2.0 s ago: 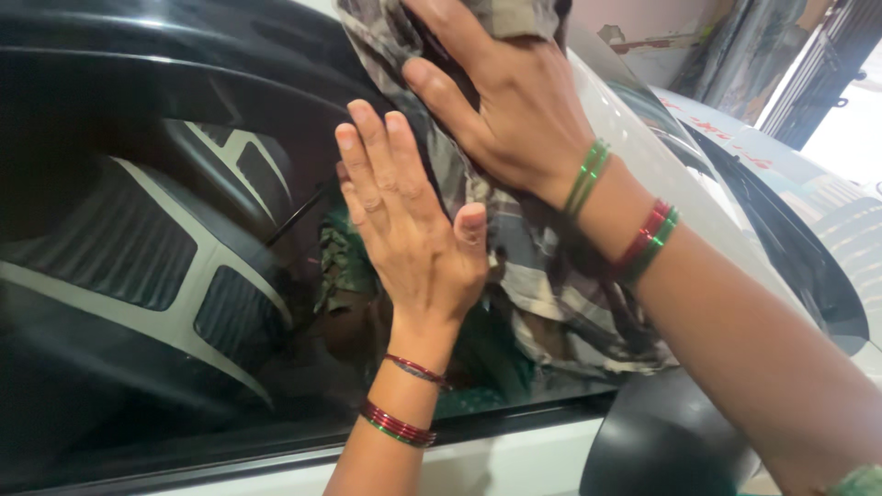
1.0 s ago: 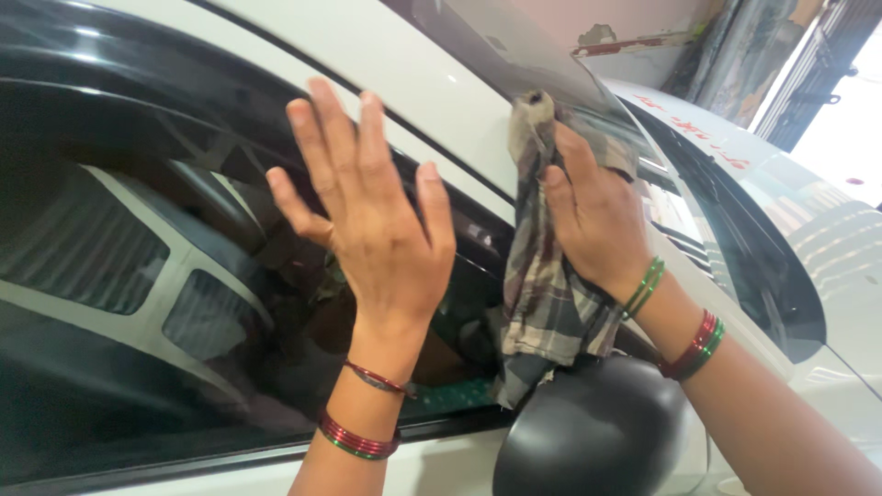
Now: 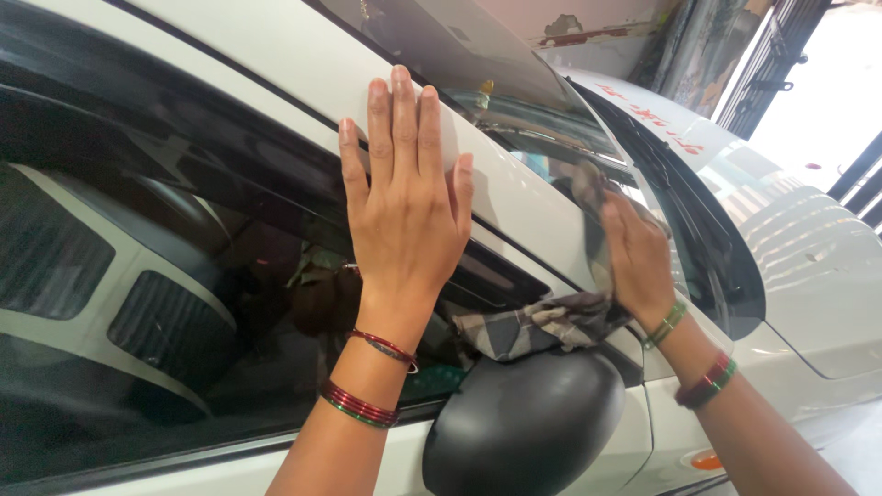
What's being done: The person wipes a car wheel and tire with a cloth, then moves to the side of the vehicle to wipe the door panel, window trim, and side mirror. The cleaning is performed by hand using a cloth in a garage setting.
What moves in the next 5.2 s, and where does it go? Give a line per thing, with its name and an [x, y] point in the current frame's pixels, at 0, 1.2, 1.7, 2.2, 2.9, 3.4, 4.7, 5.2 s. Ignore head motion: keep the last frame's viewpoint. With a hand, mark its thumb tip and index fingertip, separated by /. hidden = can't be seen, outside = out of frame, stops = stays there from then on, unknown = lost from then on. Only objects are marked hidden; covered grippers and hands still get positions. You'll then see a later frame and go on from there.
grey plaid cloth: [582, 303] [599, 306] [630, 325] [591, 297] [635, 340] [704, 393] [714, 386] [677, 319]
left hand: [464, 155]/[422, 88] [451, 143]/[419, 75] [446, 141]/[415, 75] [445, 138]/[412, 75] [507, 170]/[477, 113] [506, 168]/[474, 119] [574, 230]/[566, 190] [579, 233]/[567, 195]
right hand: [609, 205]/[603, 186] [624, 227]/[613, 203] [662, 253]/[665, 228] [584, 209]/[578, 172] [666, 269]/[656, 247] [705, 303]/[699, 286] [701, 300]/[696, 289] [621, 247]/[619, 224]

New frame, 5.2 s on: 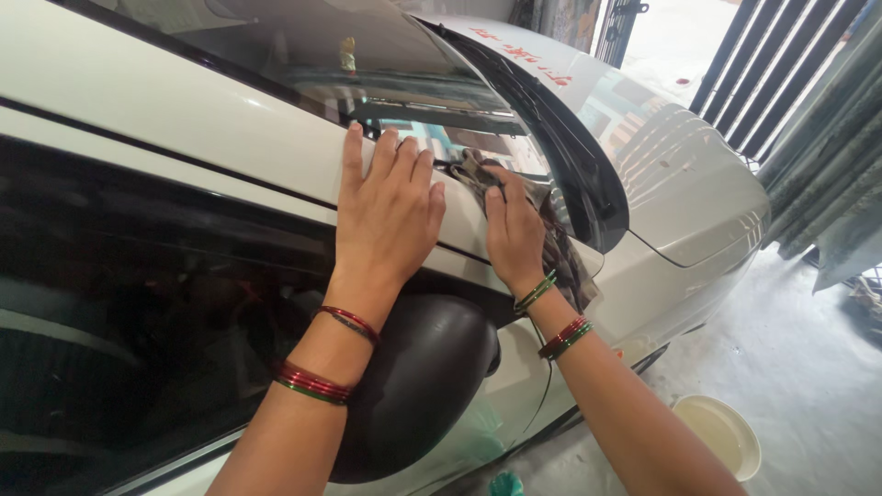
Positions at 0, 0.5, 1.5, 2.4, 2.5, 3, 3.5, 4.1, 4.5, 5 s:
grey plaid cloth: [551, 248] [574, 306] [596, 307] [630, 274] [630, 271] [642, 255] [631, 248] [612, 253] [612, 246] [624, 249]
left hand: [441, 185]/[424, 149] [448, 182]/[430, 152] [558, 242]/[543, 205] [561, 233]/[543, 206] [560, 231]/[542, 205] [555, 228]/[536, 204] stops
right hand: [493, 191]/[490, 169] [561, 224]/[564, 207] [581, 257]/[591, 241] [608, 218]/[613, 197] [613, 209]/[617, 190] [620, 193]/[627, 178] [577, 234]/[570, 209] [563, 198]/[559, 175] [560, 191]/[556, 171] [565, 222]/[560, 205]

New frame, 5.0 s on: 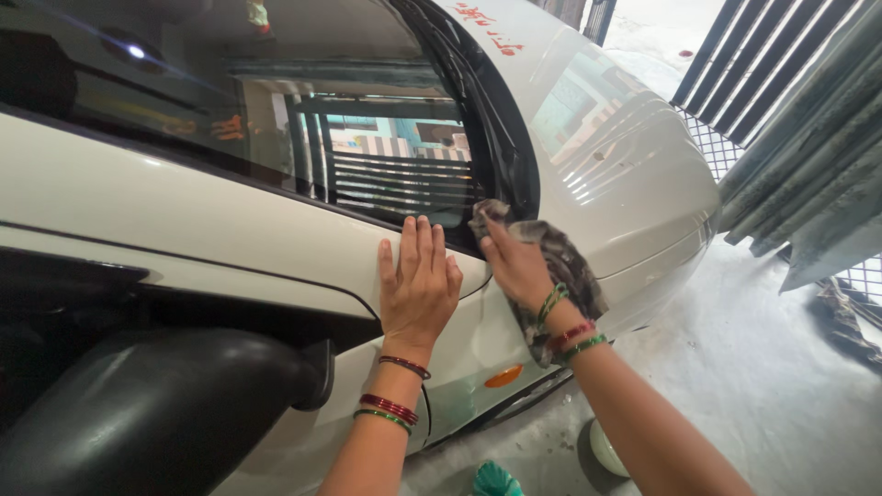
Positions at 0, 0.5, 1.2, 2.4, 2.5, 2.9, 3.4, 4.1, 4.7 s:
grey plaid cloth: [549, 276] [501, 272] [512, 281] [478, 253] [485, 250] [502, 262] [503, 288] [518, 309] [593, 273]
left hand: [448, 257]/[430, 226] [448, 259]/[431, 228] [448, 261]/[431, 230] [462, 275]/[435, 227] [462, 276]/[436, 227] unknown
right hand: [486, 241]/[486, 219] [451, 210]/[453, 186] [480, 198]/[490, 183] [419, 149]/[417, 127] [430, 142]/[430, 123] [476, 159]/[479, 155] [480, 213]/[488, 201] [515, 266]/[516, 245] [607, 213]/[614, 202]

